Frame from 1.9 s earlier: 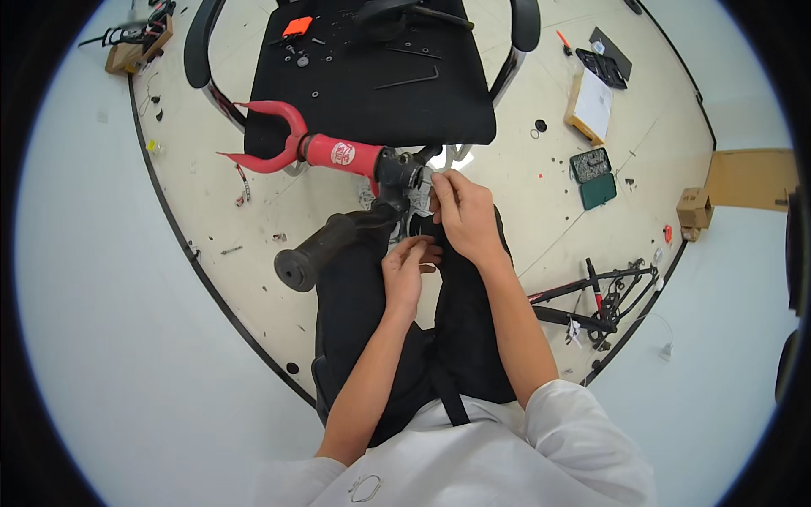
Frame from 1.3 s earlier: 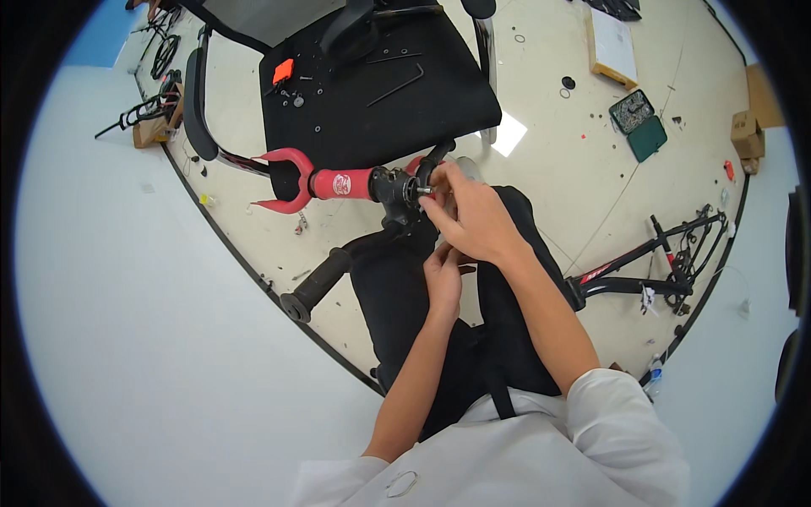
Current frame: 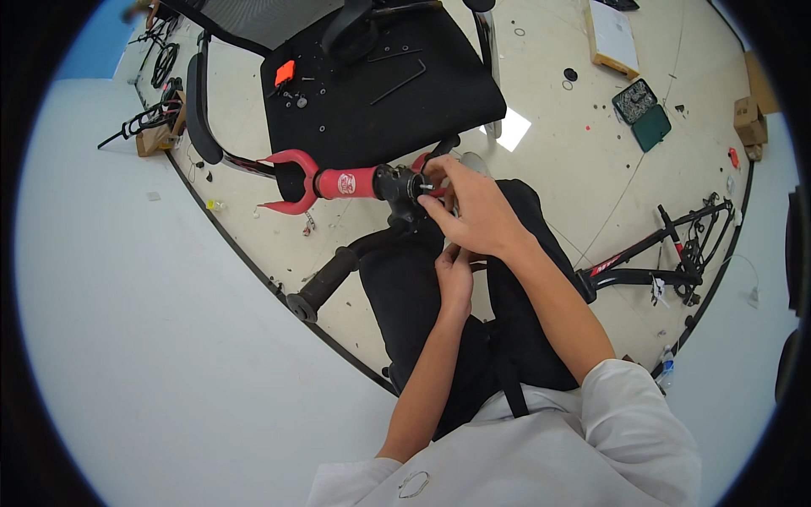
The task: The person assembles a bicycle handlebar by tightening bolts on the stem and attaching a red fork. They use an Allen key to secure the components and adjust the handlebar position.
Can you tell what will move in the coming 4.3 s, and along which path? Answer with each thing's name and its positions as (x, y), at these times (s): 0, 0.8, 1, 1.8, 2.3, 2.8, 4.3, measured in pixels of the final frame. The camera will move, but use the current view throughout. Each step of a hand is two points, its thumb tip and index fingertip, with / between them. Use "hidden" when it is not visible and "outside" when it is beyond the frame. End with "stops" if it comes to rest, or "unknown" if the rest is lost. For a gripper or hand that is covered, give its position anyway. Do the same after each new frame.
large black Allen key: (399, 86) (399, 86) (399, 86) (399, 86) (399, 86) (399, 86) (468, 191)
left hand: (467, 238)/(477, 236) (468, 239)/(477, 237) (476, 256)/(481, 249) (453, 228)/(407, 190) (469, 230)/(414, 193) (462, 249)/(421, 215) (435, 199)/(444, 182)
right hand: (424, 197)/(431, 178) (426, 197)/(431, 179) (432, 193)/(431, 180) (427, 189)/(434, 190) (432, 191)/(437, 182) (432, 182)/(439, 188) (481, 196)/(483, 190)

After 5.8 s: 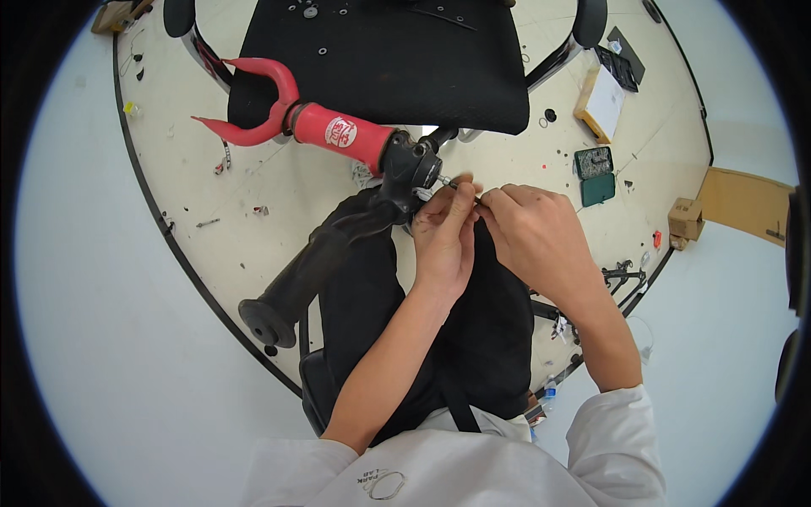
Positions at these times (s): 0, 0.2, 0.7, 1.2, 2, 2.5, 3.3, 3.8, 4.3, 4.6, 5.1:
large black Allen key: (478, 199) (475, 195) (482, 196) (476, 191) (479, 195) (467, 188) (475, 195) (476, 195) (478, 203) (480, 201) (493, 205)
right hand: (498, 216)/(501, 212) (502, 208)/(496, 196) (502, 205)/(506, 203) (489, 200)/(499, 197) (494, 208)/(493, 195) (490, 201)/(484, 176) (490, 198)/(488, 186) (499, 205)/(505, 202) (487, 216)/(500, 211) (498, 209)/(505, 205) (526, 230)/(530, 214)

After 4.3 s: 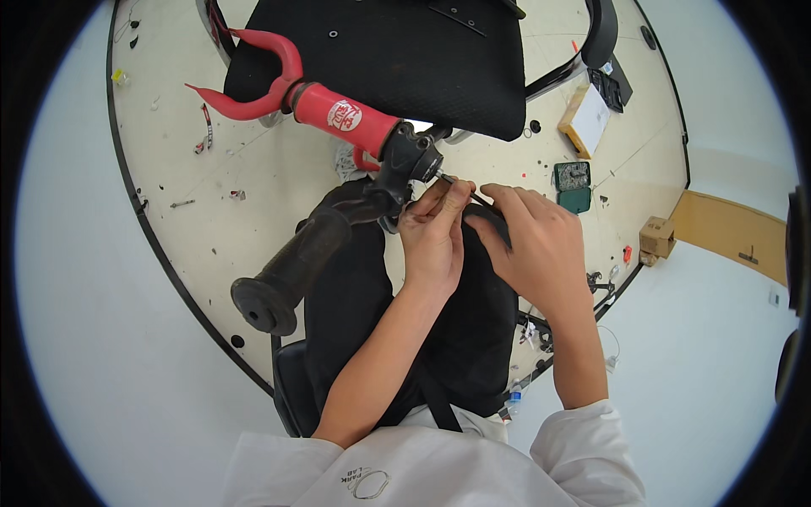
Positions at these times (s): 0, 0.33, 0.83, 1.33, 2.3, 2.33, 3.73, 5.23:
left hand: (457, 187)/(460, 180) (459, 183)/(465, 175) (464, 181)/(465, 173) (459, 185)/(470, 165) (457, 183)/(462, 179) (458, 183)/(465, 177) (460, 192)/(470, 172) (445, 179)/(458, 168)
right hand: (486, 216)/(499, 212) (495, 210)/(503, 207) (519, 233)/(525, 217) (533, 228)/(515, 228) (530, 227)/(516, 226) (534, 227)/(519, 224) (501, 221)/(503, 229) (517, 233)/(522, 227)

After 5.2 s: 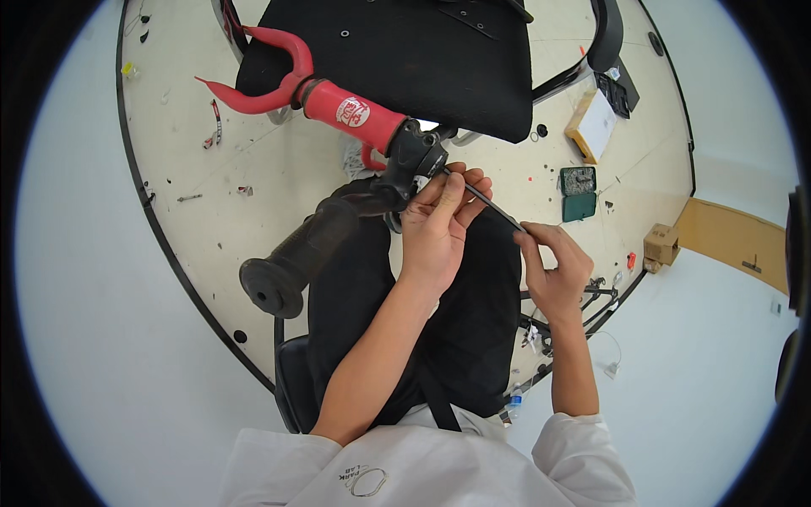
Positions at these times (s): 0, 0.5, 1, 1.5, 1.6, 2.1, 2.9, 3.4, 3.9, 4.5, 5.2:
large black Allen key: (489, 203) (484, 202) (484, 203) (509, 233) (508, 237) (512, 243) (448, 231) (429, 201) (419, 214) (409, 216) (411, 216)
left hand: (451, 178)/(464, 167) (449, 178)/(459, 167) (461, 187)/(475, 179) (396, 158)/(431, 149) (390, 155)/(422, 142) (387, 157)/(416, 141) (423, 214)/(428, 212) (426, 209)/(426, 196) (410, 241)/(412, 221) (387, 245)/(388, 227) (396, 254)/(389, 235)
right hand: (520, 233)/(526, 226) (515, 227)/(510, 238) (516, 237)/(512, 238) (542, 258)/(533, 262) (540, 261)/(531, 267) (540, 262)/(532, 266) (486, 245)/(490, 232) (441, 192)/(448, 178) (431, 195)/(437, 180) (424, 193)/(433, 187) (431, 188)/(440, 190)

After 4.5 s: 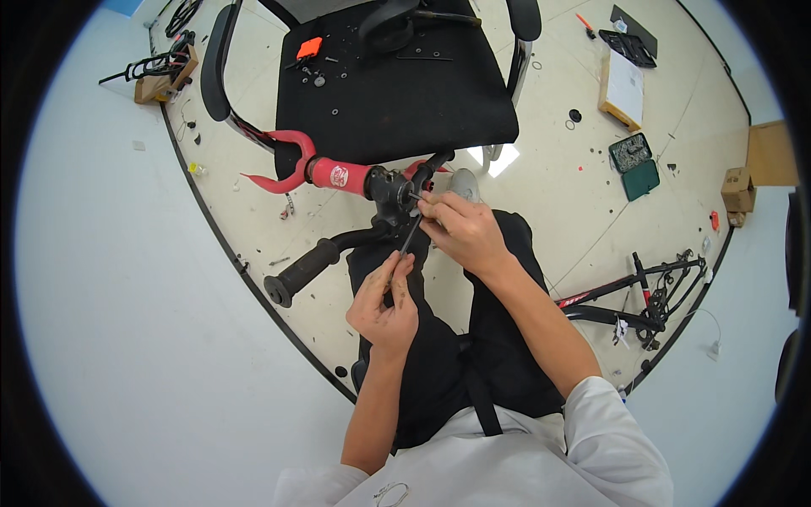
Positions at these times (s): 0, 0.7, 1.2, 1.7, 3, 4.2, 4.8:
red bike frame with fork and black handlebar: (340, 176) (340, 176) (340, 176) (340, 176) (346, 172) (358, 181) (364, 223)
large black Allen key: (411, 237) (417, 237) (408, 238) (391, 271) (406, 181) hidden hidden
left hand: (396, 264)/(393, 250) (414, 270)/(407, 256) (398, 269)/(392, 255) (399, 271)/(394, 255) (322, 292)/(326, 299) (342, 285)/(353, 280) (376, 326)/(352, 320)
right hand: (424, 216)/(424, 208) (428, 210)/(433, 209) (421, 214)/(425, 208) (407, 244)/(404, 234) (413, 156)/(442, 186) (427, 153)/(434, 175) (444, 204)/(443, 207)

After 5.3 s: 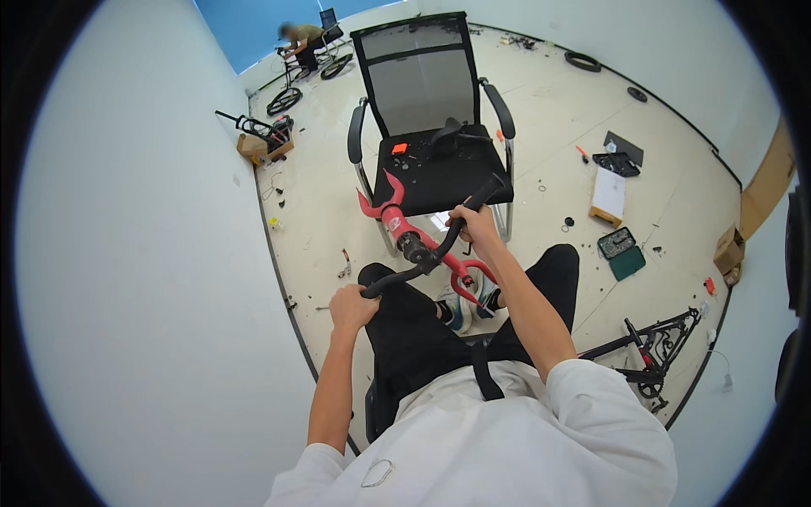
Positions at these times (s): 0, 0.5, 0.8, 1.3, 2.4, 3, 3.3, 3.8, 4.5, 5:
red bike frame with fork and black handlebar: (394, 223) (414, 212) (421, 235) (424, 245) (439, 241) (432, 221) (432, 221) (436, 224) (433, 225) (422, 231)
large black Allen key: hidden (492, 259) (493, 278) (493, 278) (496, 270) (468, 187) (454, 152) hidden hidden hidden
left hand: (377, 295)/(367, 296) (378, 282)/(370, 279) (382, 296)/(374, 293) (382, 306)/(374, 307) (393, 280)/(389, 280) (403, 266)/(394, 253) (441, 299)/(438, 292) (439, 256)/(426, 247) (455, 254)/(428, 236) (435, 247)/(426, 242)
right hand: (454, 211)/(456, 215) (474, 221)/(482, 223) (477, 242)/(481, 245) (480, 244)/(490, 245) (485, 245)/(489, 243) (502, 185)/(508, 188) (459, 166)/(460, 152) (481, 263)/(484, 251) (510, 254)/(517, 242) (463, 253)/(476, 241)

